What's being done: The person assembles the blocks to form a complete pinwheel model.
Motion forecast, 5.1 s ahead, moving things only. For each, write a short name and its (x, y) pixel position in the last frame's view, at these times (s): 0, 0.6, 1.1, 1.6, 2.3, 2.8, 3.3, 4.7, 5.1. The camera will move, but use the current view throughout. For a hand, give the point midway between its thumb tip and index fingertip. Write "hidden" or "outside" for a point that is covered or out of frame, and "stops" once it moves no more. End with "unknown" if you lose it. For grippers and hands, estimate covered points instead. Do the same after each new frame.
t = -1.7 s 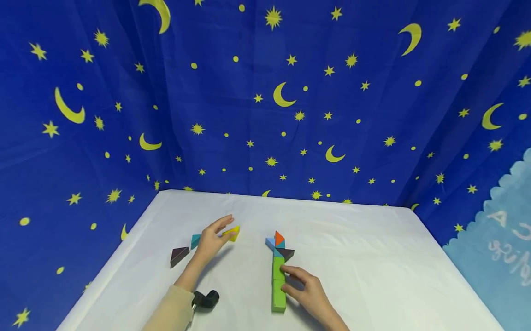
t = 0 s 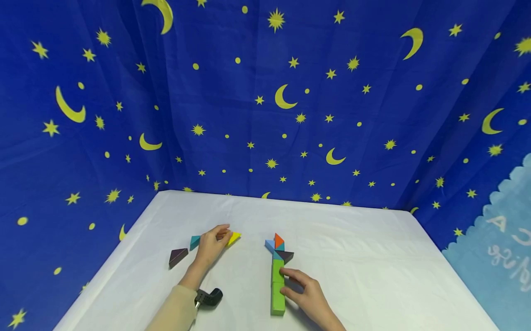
yellow triangular block: (234, 238) (228, 232) (248, 242) (259, 246) (264, 247) stops
small teal triangular block: (195, 241) (195, 241) (195, 241) (195, 241) (195, 241) (195, 241) (195, 241) (197, 234) (229, 236)
left hand: (228, 229) (226, 231) (246, 237) (258, 242) (262, 242) (262, 241) (232, 230) (193, 233) (225, 236)

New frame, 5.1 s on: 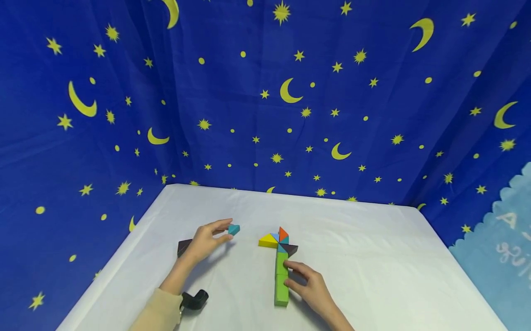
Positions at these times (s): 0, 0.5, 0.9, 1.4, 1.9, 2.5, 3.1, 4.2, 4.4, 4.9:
small teal triangular block: (234, 229) (261, 243) (264, 248) (265, 251) (269, 250) stops
left hand: (230, 229) (257, 242) (262, 247) (260, 249) (263, 251) (266, 249) (267, 249) (205, 240) (176, 246) (180, 248)

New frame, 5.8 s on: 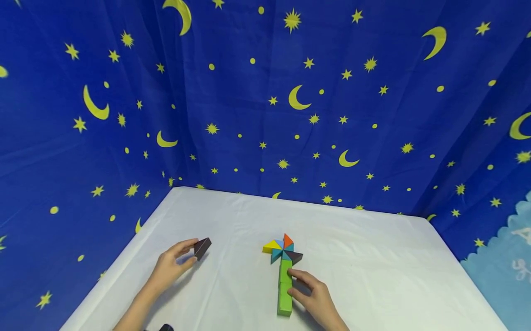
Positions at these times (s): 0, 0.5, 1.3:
dark brown triangular block: (202, 248) (253, 258) (273, 269)
left hand: (196, 250) (246, 259) (270, 270)

